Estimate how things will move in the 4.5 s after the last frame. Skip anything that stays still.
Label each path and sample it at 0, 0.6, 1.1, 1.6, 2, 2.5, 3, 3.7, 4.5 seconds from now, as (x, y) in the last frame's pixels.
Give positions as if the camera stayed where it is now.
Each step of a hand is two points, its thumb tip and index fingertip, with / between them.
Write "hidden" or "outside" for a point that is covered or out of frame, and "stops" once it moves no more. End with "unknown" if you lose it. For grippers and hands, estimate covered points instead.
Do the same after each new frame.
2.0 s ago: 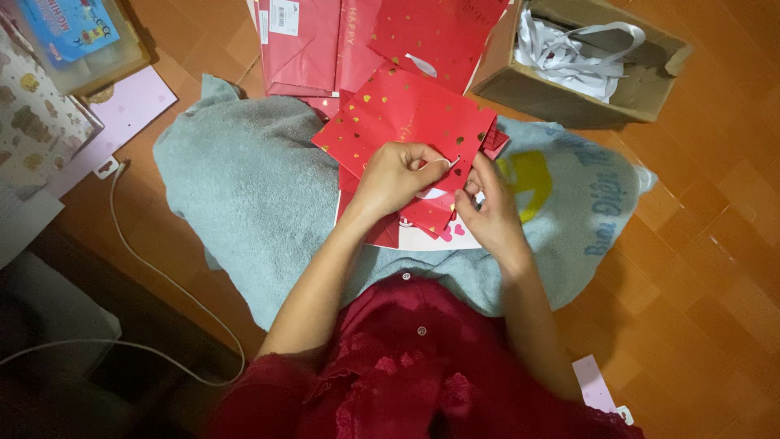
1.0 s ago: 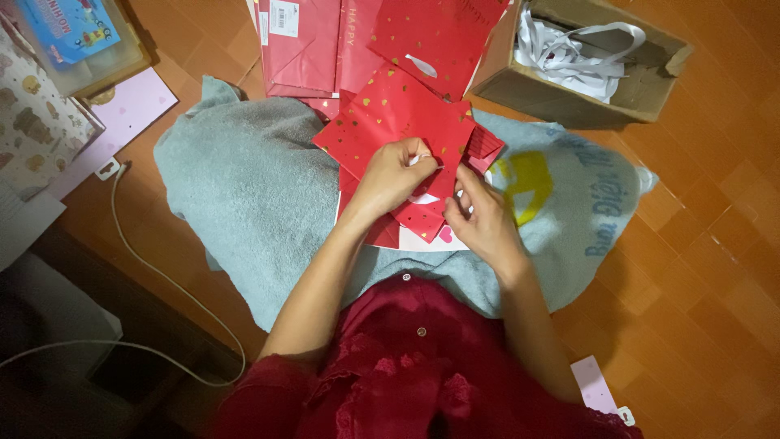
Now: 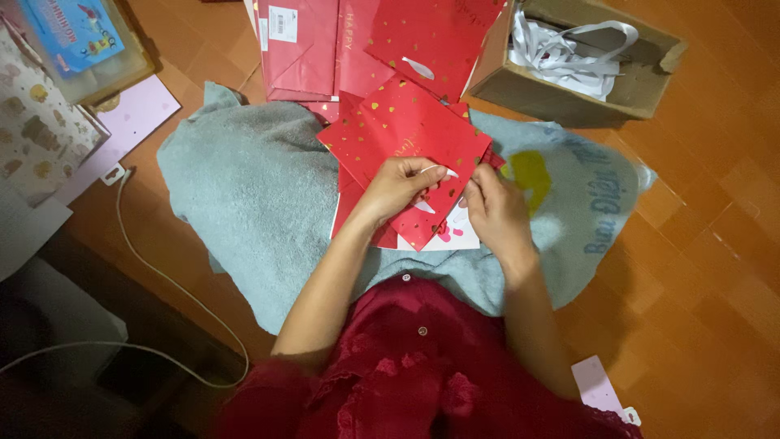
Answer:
red gift bag with gold hearts: (412, 152) (417, 157) (418, 159) (423, 167) stops
white ribbon handle: (444, 173) (453, 184) (459, 186) (462, 192) stops
left hand: (442, 170)/(447, 180) (448, 183)/(440, 185) (445, 181)/(427, 199) (446, 185)/(428, 200) (446, 183)/(429, 198) (446, 179)/(426, 196) stops
right hand: (468, 181)/(470, 183) (477, 191)/(480, 191) (497, 189)/(492, 190) (528, 190)/(520, 186) (491, 203)/(497, 193) (488, 205)/(503, 191) (511, 200)/(522, 198) (486, 201)/(502, 185) (501, 194)/(510, 182)

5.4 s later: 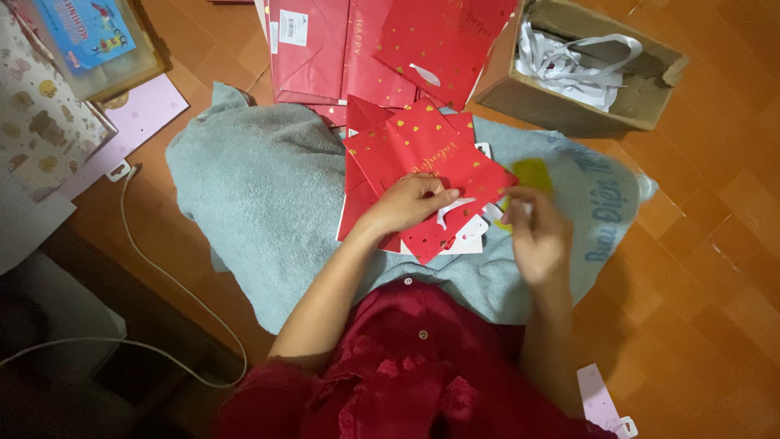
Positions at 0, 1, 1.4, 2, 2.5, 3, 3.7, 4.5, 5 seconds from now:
red gift bag with gold hearts: (433, 173) (443, 171) (444, 171) (443, 171) (443, 170) (441, 170) (427, 161) (440, 153) (456, 161)
white ribbon handle: (470, 202) (478, 204) (481, 207) (480, 208) (481, 207) (484, 203) (471, 201) (465, 180) (475, 187)
left hand: (457, 193)/(435, 210) (464, 205)/(449, 208) (464, 225)/(449, 209) (463, 230)/(448, 211) (467, 240)/(447, 197) (461, 223)/(444, 205) (456, 196)/(442, 193) (450, 192)/(435, 191) (463, 207)/(445, 210)
right hand: (515, 204)/(513, 193) (499, 218)/(506, 217) (503, 219)/(510, 213) (493, 214)/(500, 212) (498, 214)/(503, 213) (526, 223)/(519, 219) (519, 213)/(504, 209) (521, 223)/(489, 200) (554, 204)/(553, 163)

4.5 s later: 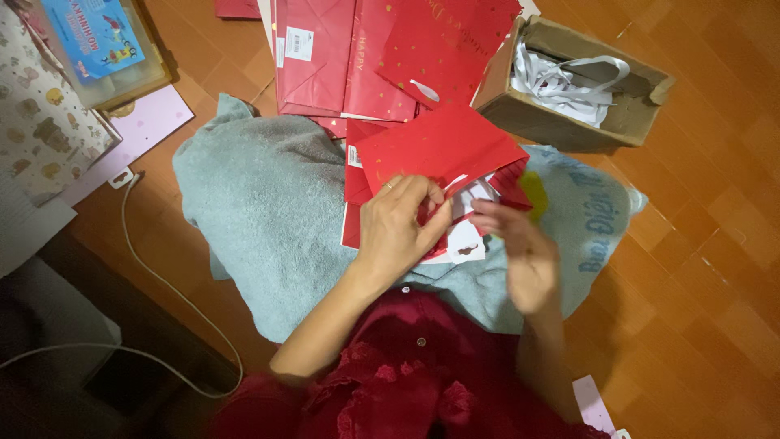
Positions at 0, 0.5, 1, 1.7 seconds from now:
red gift bag with gold hearts: (439, 165) (453, 172) (453, 173) (423, 47)
white ribbon handle: (463, 190) (473, 198) (485, 235) (414, 99)
left hand: (448, 202)/(433, 201) (461, 217)/(443, 220) (477, 266)/(472, 250) (430, 193)/(426, 168)
right hand: (517, 233)/(486, 211) (548, 215)/(547, 176) (527, 218)/(534, 186) (485, 135)/(493, 110)

